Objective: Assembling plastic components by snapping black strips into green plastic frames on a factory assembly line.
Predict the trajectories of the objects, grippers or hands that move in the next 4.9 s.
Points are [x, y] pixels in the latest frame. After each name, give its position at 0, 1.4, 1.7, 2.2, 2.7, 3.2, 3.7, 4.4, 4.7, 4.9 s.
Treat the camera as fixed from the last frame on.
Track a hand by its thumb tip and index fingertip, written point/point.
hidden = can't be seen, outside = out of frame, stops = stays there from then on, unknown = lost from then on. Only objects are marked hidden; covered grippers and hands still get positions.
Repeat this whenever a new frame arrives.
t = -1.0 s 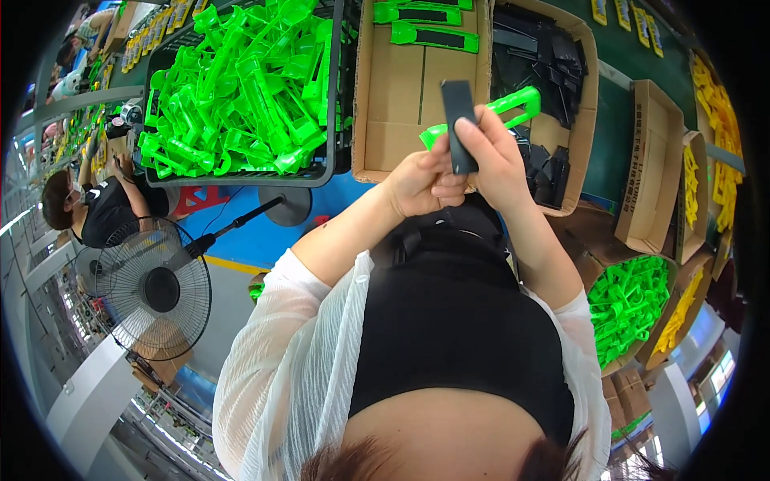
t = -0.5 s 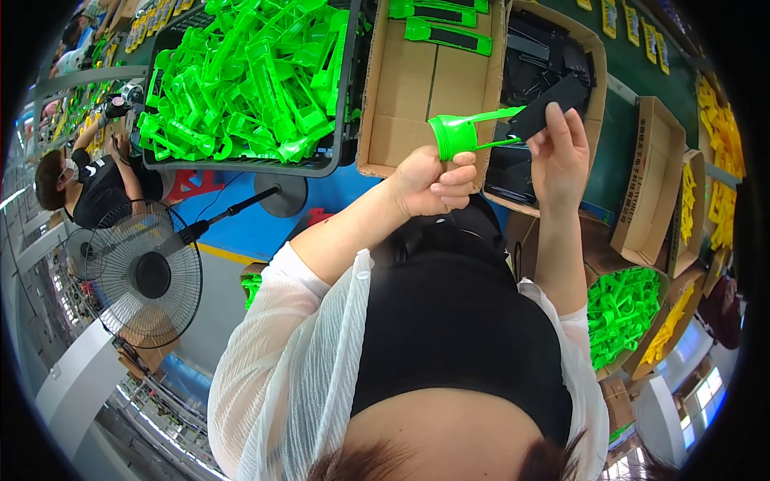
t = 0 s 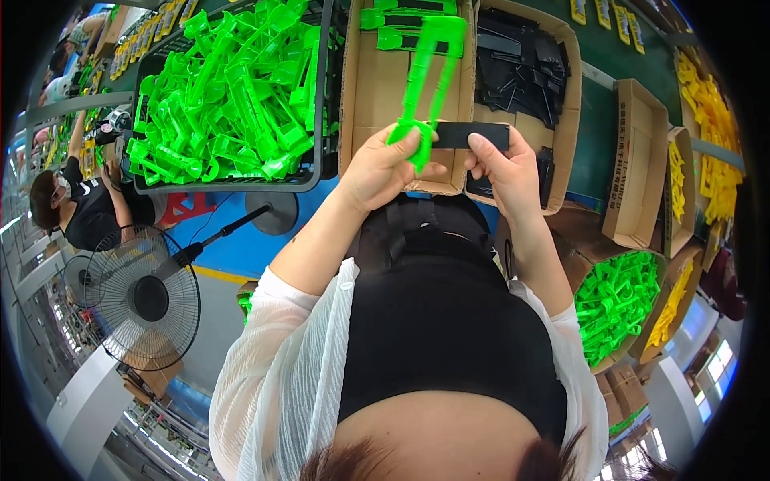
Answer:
green plastic frame: [428, 87] [441, 129] [446, 144] [440, 129] [407, 58] [400, 58] stops
black plastic strip: [470, 136] [448, 124] [452, 144] [449, 131] [414, 58] [405, 58] stops
green plastic frame: hidden hidden hidden hidden hidden hidden [250, 73] [445, 136] [438, 140] [435, 139]
black plastic strip: hidden hidden hidden hidden hidden [525, 125] [509, 122] [466, 145] [456, 144] [450, 139]
left hand: [413, 131]/[432, 127] [408, 134]/[414, 128] [415, 145]/[421, 139] [443, 125]/[432, 122] [397, 58]/[416, 36] [259, 116]/[242, 118] [251, 100]/[254, 94] [417, 134]/[424, 132] [415, 138]/[421, 135] [413, 137]/[418, 136]
right hand: [479, 135]/[475, 133] [472, 133]/[488, 128] [472, 142]/[487, 152] [448, 146]/[473, 123] [549, 112]/[548, 115] [525, 138]/[534, 138] [518, 135]/[520, 133] [486, 147]/[487, 155] [474, 145]/[477, 155] [464, 141]/[484, 148]

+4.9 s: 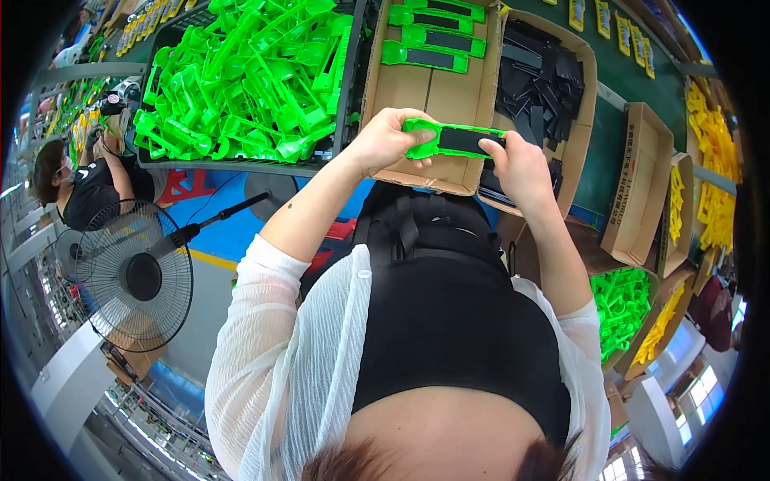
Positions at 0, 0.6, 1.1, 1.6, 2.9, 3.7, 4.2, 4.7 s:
green plastic frame: [455, 139] [460, 143] [449, 130] [444, 87] [431, 81] stops
black plastic strip: [469, 141] [467, 143] [458, 131] [452, 86] [436, 81] stops
green plastic frame: hidden hidden hidden hidden [456, 105] [454, 135] [454, 147] [494, 14]
black plastic strip: hidden hidden hidden hidden [476, 145] [462, 135] [461, 146] [503, 21]
left hand: [435, 134]/[439, 135] [443, 143]/[429, 132] [458, 127]/[450, 120] [429, 78]/[436, 64] [421, 115]/[433, 112] [425, 131]/[434, 129] [445, 146]/[434, 142] unknown
right hand: [483, 144]/[500, 153] [484, 145]/[496, 156] [471, 153]/[484, 140] [528, 140]/[535, 136] [503, 146]/[498, 158] [485, 131]/[513, 139] [462, 148]/[486, 148] unknown

